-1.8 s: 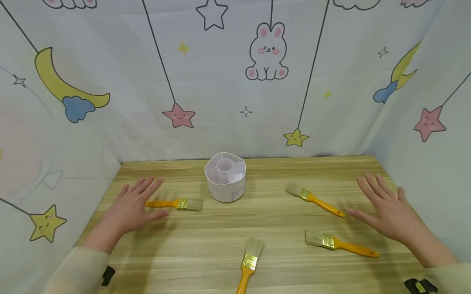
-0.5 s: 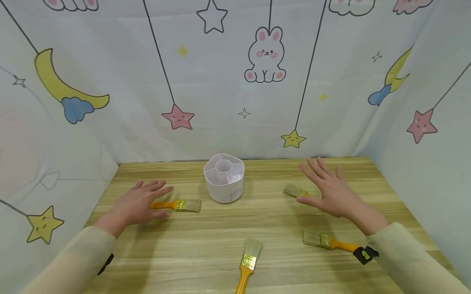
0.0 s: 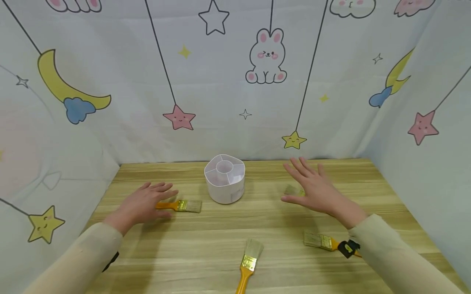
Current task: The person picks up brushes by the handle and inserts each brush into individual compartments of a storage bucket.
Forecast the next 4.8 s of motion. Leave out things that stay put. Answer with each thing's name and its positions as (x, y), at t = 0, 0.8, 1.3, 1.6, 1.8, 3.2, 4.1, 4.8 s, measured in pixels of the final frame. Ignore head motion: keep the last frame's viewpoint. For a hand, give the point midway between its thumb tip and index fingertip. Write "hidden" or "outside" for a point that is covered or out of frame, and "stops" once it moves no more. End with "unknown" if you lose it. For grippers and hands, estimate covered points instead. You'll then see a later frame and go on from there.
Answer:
paintbrush with orange handle: (174, 206) (174, 206) (174, 206) (174, 206) (174, 206) (175, 206) (172, 201) (175, 186)
left hand: (173, 203) (173, 203) (174, 205) (175, 205) (175, 205) (173, 205) (169, 203) (173, 187)
right hand: (278, 180) (251, 178) (244, 177) (242, 177) (240, 175) (235, 173) stops

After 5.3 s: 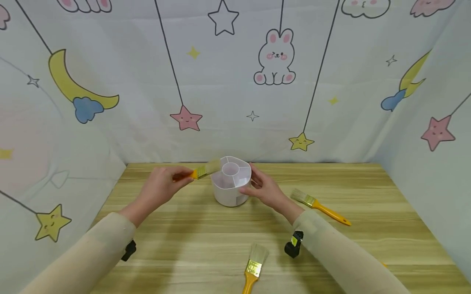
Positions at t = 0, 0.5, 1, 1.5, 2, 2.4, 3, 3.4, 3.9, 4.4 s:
paintbrush with orange handle: (194, 174) (206, 164) (214, 152) (214, 141) (215, 139) (214, 143) (218, 146) (218, 148) (221, 151) (224, 154)
left hand: (190, 176) (202, 167) (211, 154) (212, 142) (212, 140) (211, 143) (214, 148) (215, 150) (217, 152) (220, 156)

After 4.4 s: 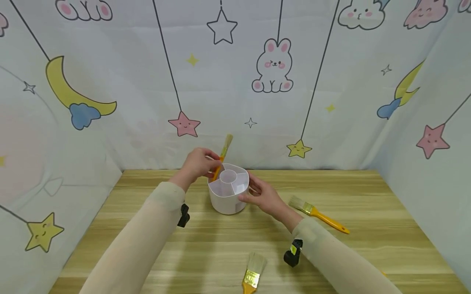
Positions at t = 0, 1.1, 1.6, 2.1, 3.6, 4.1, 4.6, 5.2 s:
paintbrush with orange handle: (222, 160) (222, 164) (220, 166) (218, 171) stops
left hand: (218, 162) (218, 167) (217, 167) (213, 167) (211, 191) (218, 208) (231, 230) (242, 250)

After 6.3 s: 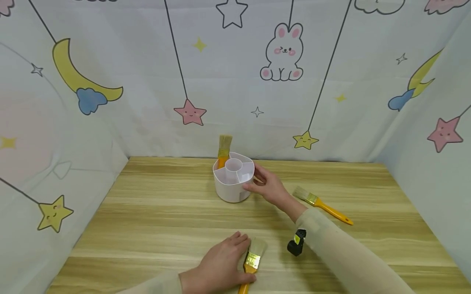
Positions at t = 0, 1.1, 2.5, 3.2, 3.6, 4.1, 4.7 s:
paintbrush with orange handle: (249, 270) (243, 257) (234, 249) (234, 244) (234, 241) (231, 230) (225, 204)
left hand: (250, 257) (244, 247) (239, 244) (238, 240) (237, 237) (232, 227) (224, 203)

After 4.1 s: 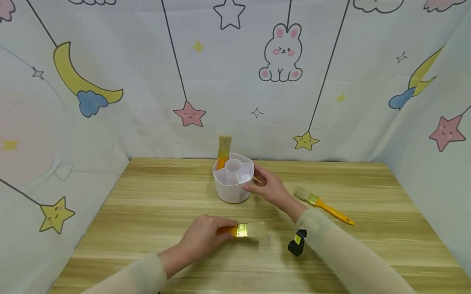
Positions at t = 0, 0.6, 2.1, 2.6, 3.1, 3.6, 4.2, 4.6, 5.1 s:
paintbrush with orange handle: (231, 231) (224, 205) (234, 141) (235, 138) (235, 143) (235, 150) (237, 154) (240, 159) (236, 163)
left hand: (232, 228) (223, 204) (231, 138) (231, 134) (231, 141) (231, 147) (233, 151) (234, 152) (231, 154)

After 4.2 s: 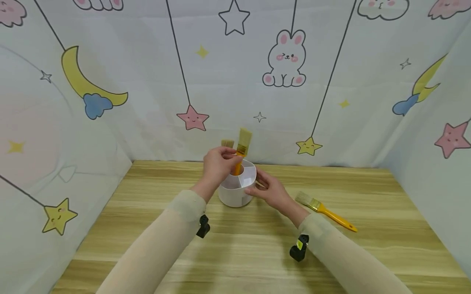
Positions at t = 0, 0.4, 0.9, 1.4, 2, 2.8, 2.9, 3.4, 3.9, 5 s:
paintbrush with orange handle: (240, 158) (243, 162) (239, 167) (237, 169) stops
left hand: (236, 155) (237, 156) (234, 158) (232, 159) (222, 159) (212, 170) (212, 172) (213, 176) (216, 179) (219, 184)
right hand: (246, 177) (246, 177) (244, 177) (244, 177) (245, 178) (247, 178) (247, 178) (250, 179) (264, 182) (285, 185)

